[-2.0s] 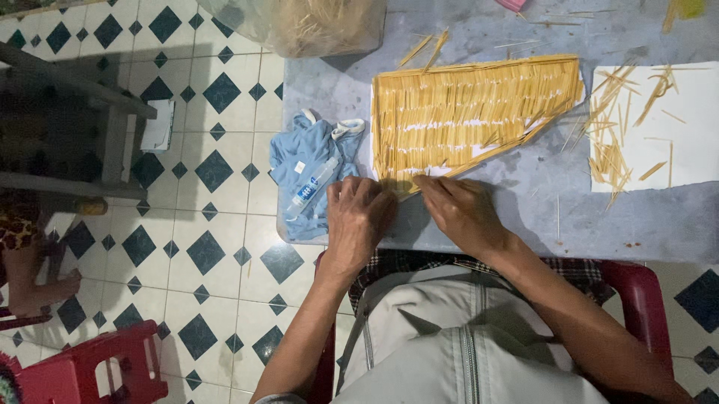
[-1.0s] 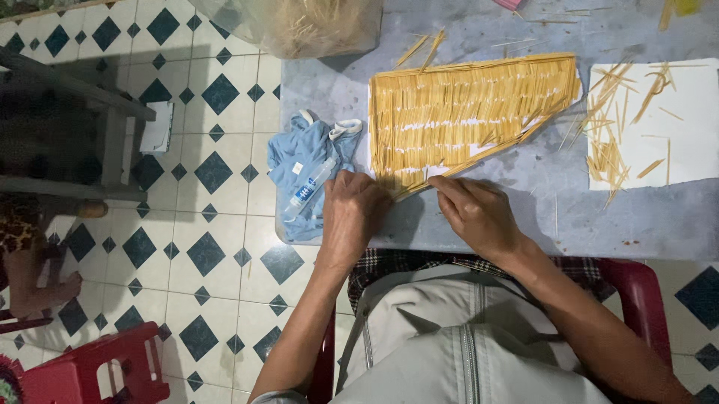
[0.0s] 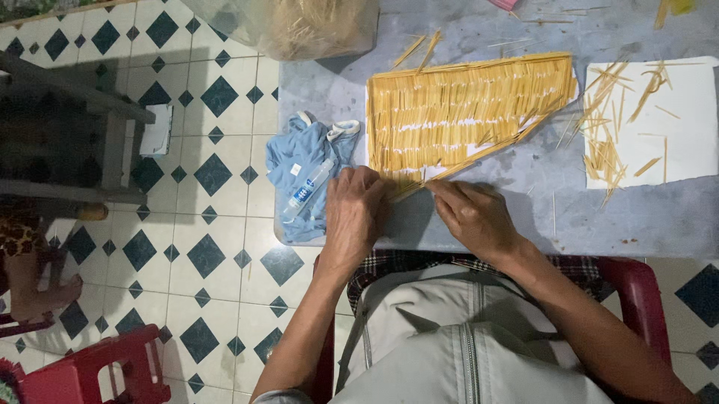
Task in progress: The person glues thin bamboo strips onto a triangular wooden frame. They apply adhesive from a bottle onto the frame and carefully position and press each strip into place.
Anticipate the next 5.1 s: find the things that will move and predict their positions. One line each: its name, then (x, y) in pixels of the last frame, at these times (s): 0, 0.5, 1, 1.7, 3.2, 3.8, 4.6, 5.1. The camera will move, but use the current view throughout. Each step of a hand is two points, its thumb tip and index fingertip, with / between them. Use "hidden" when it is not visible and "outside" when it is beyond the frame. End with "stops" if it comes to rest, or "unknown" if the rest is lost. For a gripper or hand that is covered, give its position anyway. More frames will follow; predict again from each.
thin pale stick: (554, 211) (554, 211) (554, 211) (554, 211) (554, 211) (554, 211) (503, 227) (473, 236)
left hand: (385, 196)/(391, 193) (391, 184)/(400, 187) (393, 186)/(405, 190) (393, 187)/(407, 189) (401, 185)/(402, 185) (359, 211)/(361, 208) (364, 248)/(359, 248) (460, 254)/(450, 256)
right hand: (438, 198)/(426, 184) (432, 213)/(423, 200) (433, 211)/(418, 193) (434, 210)/(420, 194) (434, 208)/(424, 195) (558, 214)/(558, 195) (551, 218)/(541, 186) (475, 240)/(470, 232)

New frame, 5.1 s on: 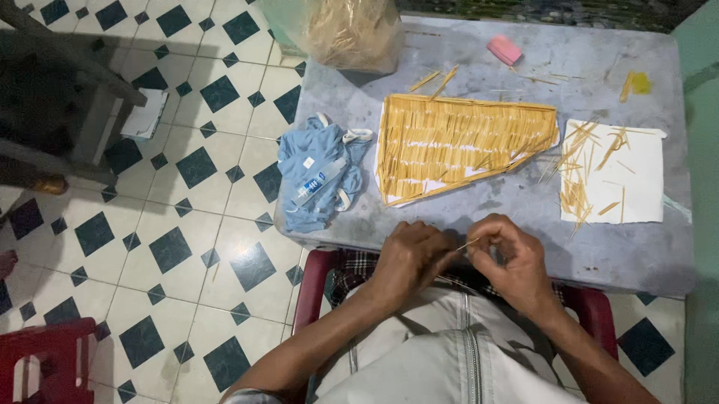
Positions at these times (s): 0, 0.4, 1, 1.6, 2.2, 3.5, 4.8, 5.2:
thin pale stick: (465, 245) (448, 254) (419, 202) (415, 201) (416, 201) (521, 219) (514, 220) (499, 228)
left hand: (461, 251)/(451, 253) (440, 253)/(427, 254) (387, 216)/(384, 196) (389, 210)/(390, 196) (390, 209)/(390, 196) (415, 200)/(415, 186) (398, 196)/(397, 186) (387, 196)/(386, 187)
right hand: (472, 243)/(470, 234) (448, 254)/(444, 249) (437, 201)/(434, 203) (433, 199)/(425, 198) (433, 200)/(429, 201) (534, 227)/(531, 216) (524, 233)/(531, 210) (505, 225)/(518, 227)

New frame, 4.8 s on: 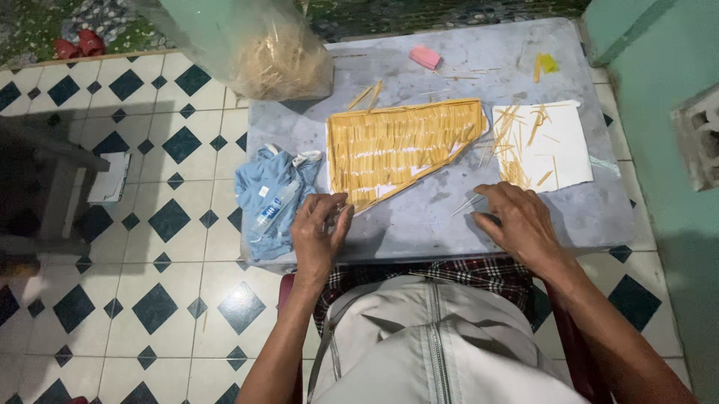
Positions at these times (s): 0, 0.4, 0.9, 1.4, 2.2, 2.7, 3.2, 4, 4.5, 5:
short yellow bamboo strip: (367, 206) (367, 206) (367, 206) (367, 206) (367, 206) (367, 206) (367, 206) (379, 200) (379, 200) (390, 194)
thin pale stick: (464, 205) (453, 215) hidden hidden hidden hidden hidden hidden hidden hidden
left hand: (349, 204)/(346, 195) (339, 206)/(336, 198) (335, 208)/(329, 199) (331, 206)/(325, 197) (335, 209)/(330, 200) (337, 212)/(335, 204) (358, 218)/(352, 185) (362, 220)/(349, 176) (359, 220)/(346, 176) (375, 213)/(364, 197)
right hand: (475, 215)/(476, 193) (457, 211)/(468, 211) (442, 209)/(449, 210) (395, 190)/(394, 177) (384, 182)/(384, 180) (386, 181)/(384, 182) (383, 180)/(381, 179) (389, 177)/(388, 179) (388, 181)/(385, 181) (390, 191)/(390, 189)

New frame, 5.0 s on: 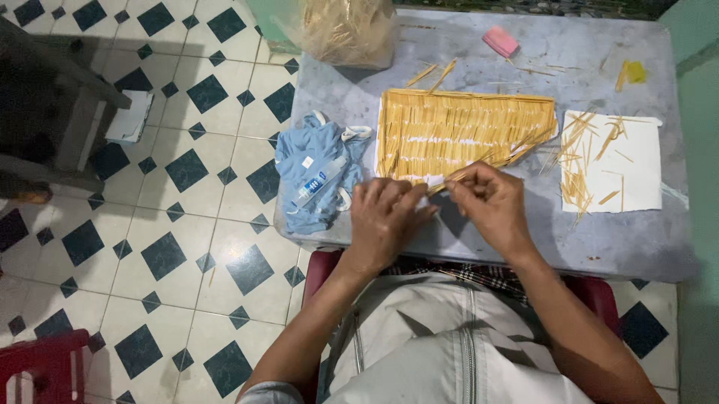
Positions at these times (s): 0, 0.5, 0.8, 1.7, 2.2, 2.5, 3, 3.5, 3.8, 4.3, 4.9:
short yellow bamboo strip: (440, 186) (467, 233) (493, 239) (535, 226) (573, 223) (562, 217) (529, 210) (525, 208) (514, 233) (519, 226) (446, 199)
left hand: (431, 207)/(426, 188) (451, 234)/(452, 233) (474, 244)/(468, 246) (497, 232)/(485, 230) (481, 203)/(480, 201) (515, 219)/(504, 220) (507, 215)/(507, 220) (509, 224)/(511, 219) (499, 238)/(509, 220) (516, 235)/(520, 215) (438, 196)/(440, 198)
right hand: (450, 185)/(450, 184) (457, 238)/(459, 229) (480, 240)/(479, 236) (535, 231)/(540, 228) (559, 233)/(560, 230) (545, 228)/(549, 227) (512, 221)/(514, 216) (505, 222)/(508, 218) (507, 215)/(511, 218) (506, 235)/(501, 242) (451, 215)/(452, 210)

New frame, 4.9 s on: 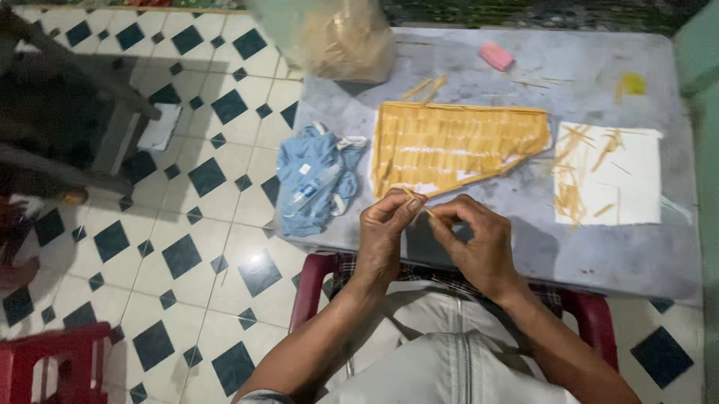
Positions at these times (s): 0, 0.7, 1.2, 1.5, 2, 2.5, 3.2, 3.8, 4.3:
short yellow bamboo strip: (419, 203) (362, 199) (358, 199) (355, 173) (380, 205) (380, 227) (369, 219) (404, 236) (394, 227)
left hand: (418, 201)/(420, 203) (363, 193)/(360, 197) (352, 192)/(351, 201) (331, 193)/(326, 187) (360, 210)/(359, 202) (366, 226)/(361, 227) (351, 218)/(349, 222) (387, 235)/(388, 235) (380, 223)/(379, 219)
right hand: (429, 219)/(430, 215) (374, 203)/(374, 192) (362, 202)/(361, 199) (376, 187)/(375, 183) (393, 208)/(392, 204) (396, 223)/(397, 225) (389, 217)/(387, 217) (423, 234)/(419, 233) (413, 231)/(410, 223)

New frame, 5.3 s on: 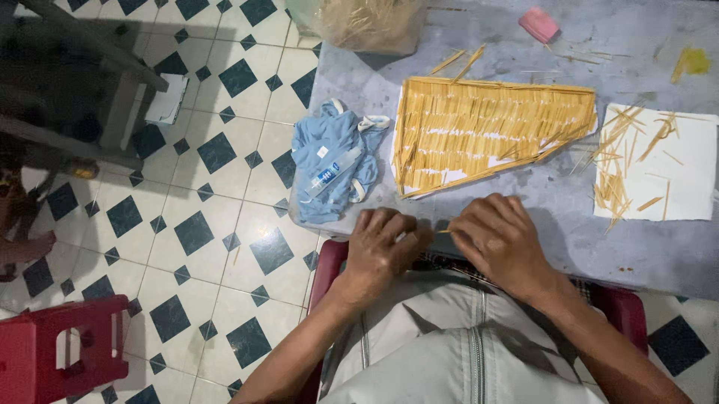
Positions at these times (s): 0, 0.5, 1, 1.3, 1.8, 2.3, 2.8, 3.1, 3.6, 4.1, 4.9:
short yellow bamboo strip: (442, 231) (436, 209) (432, 188) (427, 191) (437, 216) (406, 197) (394, 175) (399, 133) (406, 77) (408, 77) (410, 72)
long yellow bamboo strip: (469, 64) (469, 64) (469, 64) (469, 64) (469, 64) (469, 64) (469, 64) (469, 64) (466, 61) (469, 53) (476, 38)
left hand: (428, 232)/(419, 239) (444, 242)/(432, 247) (423, 196)/(423, 197) (421, 206)/(415, 210) (424, 220)/(419, 221) (382, 198)/(387, 196) (378, 182)/(378, 182) (373, 146)/(379, 144) (389, 91)/(388, 93) (396, 94)/(392, 97) (393, 91)/(397, 89)
right hand: (449, 228)/(456, 234) (449, 237)/(462, 245) (434, 198)/(445, 200) (435, 205)/(444, 210) (495, 224)/(497, 225) (458, 197)/(457, 197) (449, 168)/(444, 171) (506, 152)/(504, 142) (491, 43)/(488, 45) (460, 51)/(453, 51) outside

